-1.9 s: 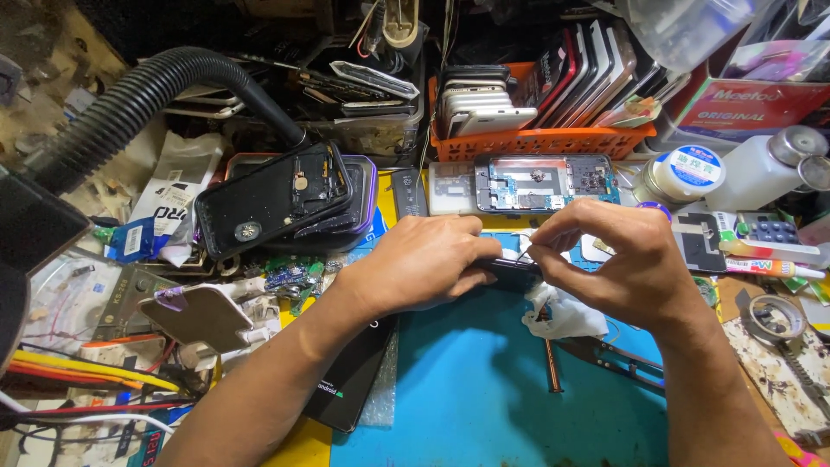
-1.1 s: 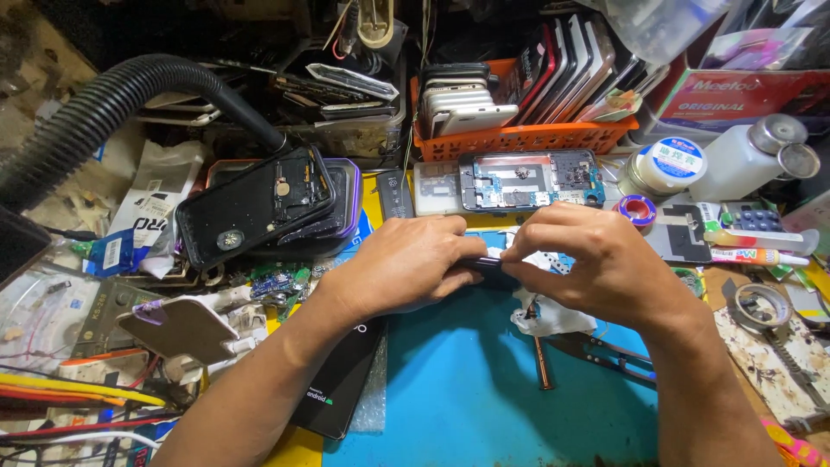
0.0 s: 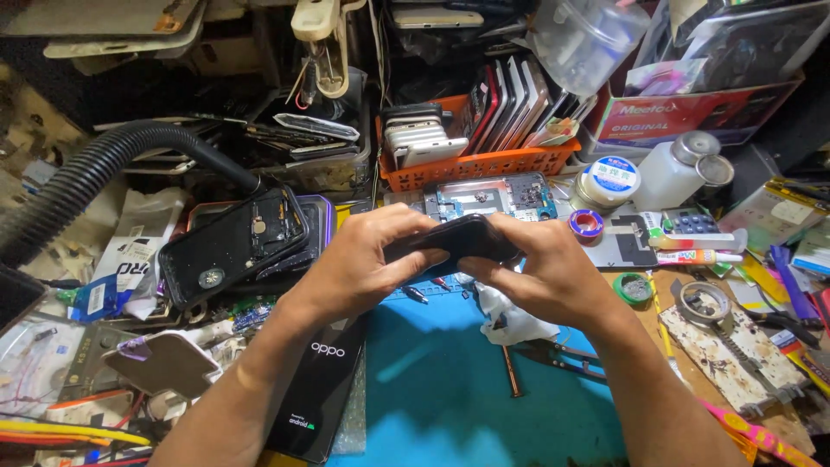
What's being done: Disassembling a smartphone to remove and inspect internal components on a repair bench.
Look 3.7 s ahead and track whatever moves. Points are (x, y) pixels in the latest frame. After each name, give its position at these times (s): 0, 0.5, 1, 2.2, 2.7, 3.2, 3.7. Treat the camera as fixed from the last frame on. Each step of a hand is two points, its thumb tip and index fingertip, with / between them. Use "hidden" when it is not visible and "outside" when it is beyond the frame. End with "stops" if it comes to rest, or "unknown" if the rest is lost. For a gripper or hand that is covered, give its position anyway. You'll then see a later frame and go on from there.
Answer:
black smartphone: (451, 245) (555, 76) hidden hidden hidden hidden hidden
left hand: (441, 252)/(453, 229) (510, 429)/(519, 371) outside/(547, 437) outside/(550, 434) (512, 465)/(548, 433) (525, 457)/(544, 434) (516, 452)/(535, 439)
right hand: (465, 267)/(463, 251) (590, 96)/(590, 105) (504, 59)/(521, 0) (533, 166)/(530, 146) (509, 183)/(513, 163) (507, 185)/(513, 165) (530, 186)/(523, 154)

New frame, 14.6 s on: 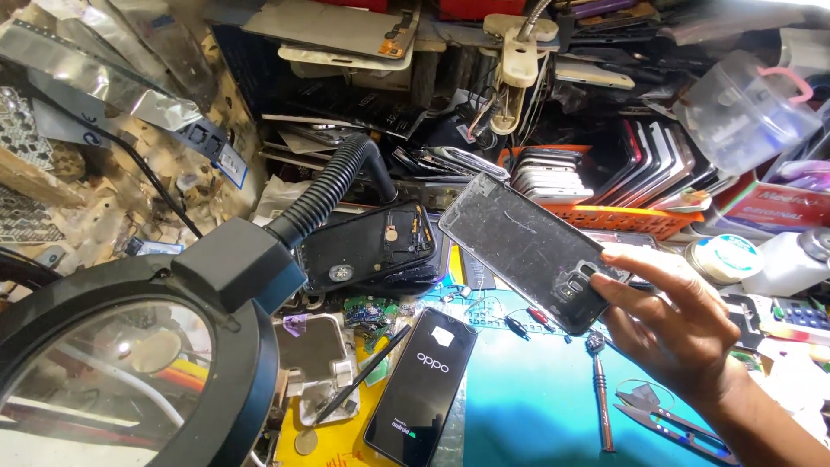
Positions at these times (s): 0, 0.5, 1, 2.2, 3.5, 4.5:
bunch of phone back covers, blue and silver: (525, 252) (524, 267) (548, 306) (544, 296) (526, 283) (529, 289)
right hand: (613, 285)/(603, 282) (603, 292)/(601, 287) (620, 290)/(598, 283) (526, 337)/(554, 251) (575, 331)/(571, 263) (541, 347)/(548, 274)

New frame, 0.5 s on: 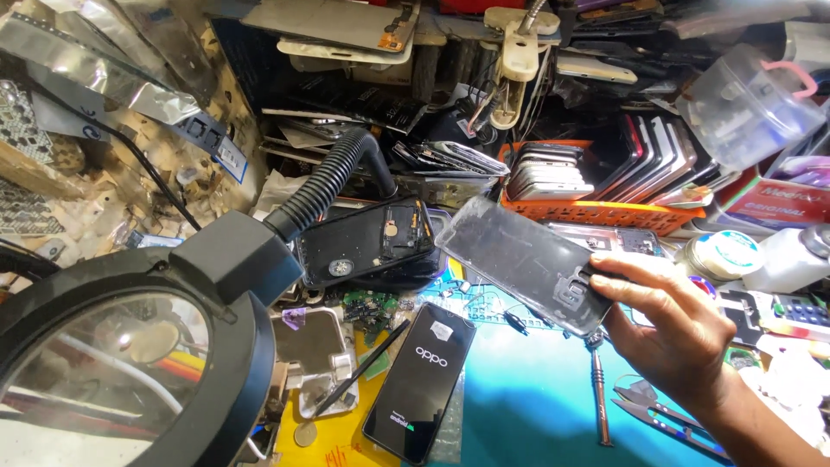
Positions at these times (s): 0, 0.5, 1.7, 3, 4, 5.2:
bunch of phone back covers, blue and silver: (521, 263) (546, 302) (542, 292) (524, 280) (527, 286) (550, 265)
right hand: (600, 289)/(598, 284) (617, 287)/(595, 280) (523, 333)/(552, 247) (572, 328)/(569, 260) (538, 343)/(545, 271) (572, 282)/(578, 259)

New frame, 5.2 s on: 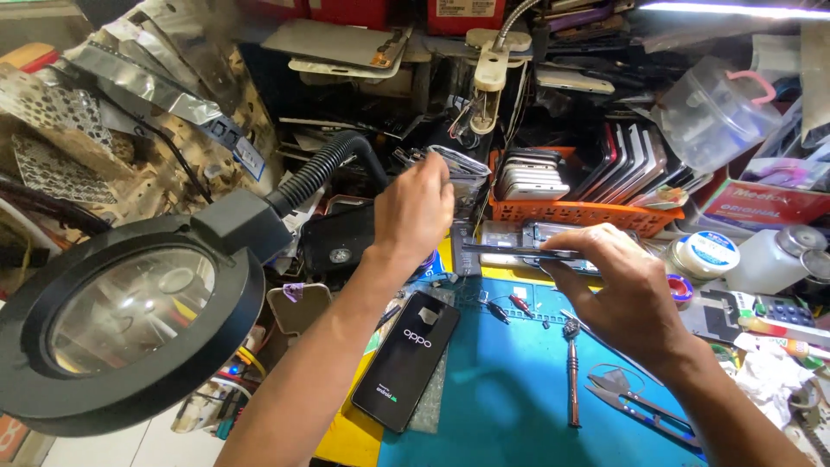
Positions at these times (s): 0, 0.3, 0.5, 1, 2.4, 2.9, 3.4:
bunch of phone back covers, blue and silver: (521, 253) (516, 263) (516, 267) (511, 272) hidden hidden hidden
stack of plastic-wrapped phone parts: (458, 165) (458, 165) (458, 165) (459, 163) (454, 138) (466, 140) (482, 166)
left hand: (449, 188)/(442, 185) (439, 175)/(434, 173) (436, 167)/(435, 174) (442, 184)/(439, 140) (440, 140)/(434, 112) (449, 155)/(440, 128) (500, 218)/(471, 136)
right hand: (542, 268)/(545, 247) (550, 282)/(541, 255) (550, 288)/(539, 260) (552, 295)/(540, 267) (479, 183)/(478, 164) (476, 204)/(462, 157) (523, 305)/(522, 292)

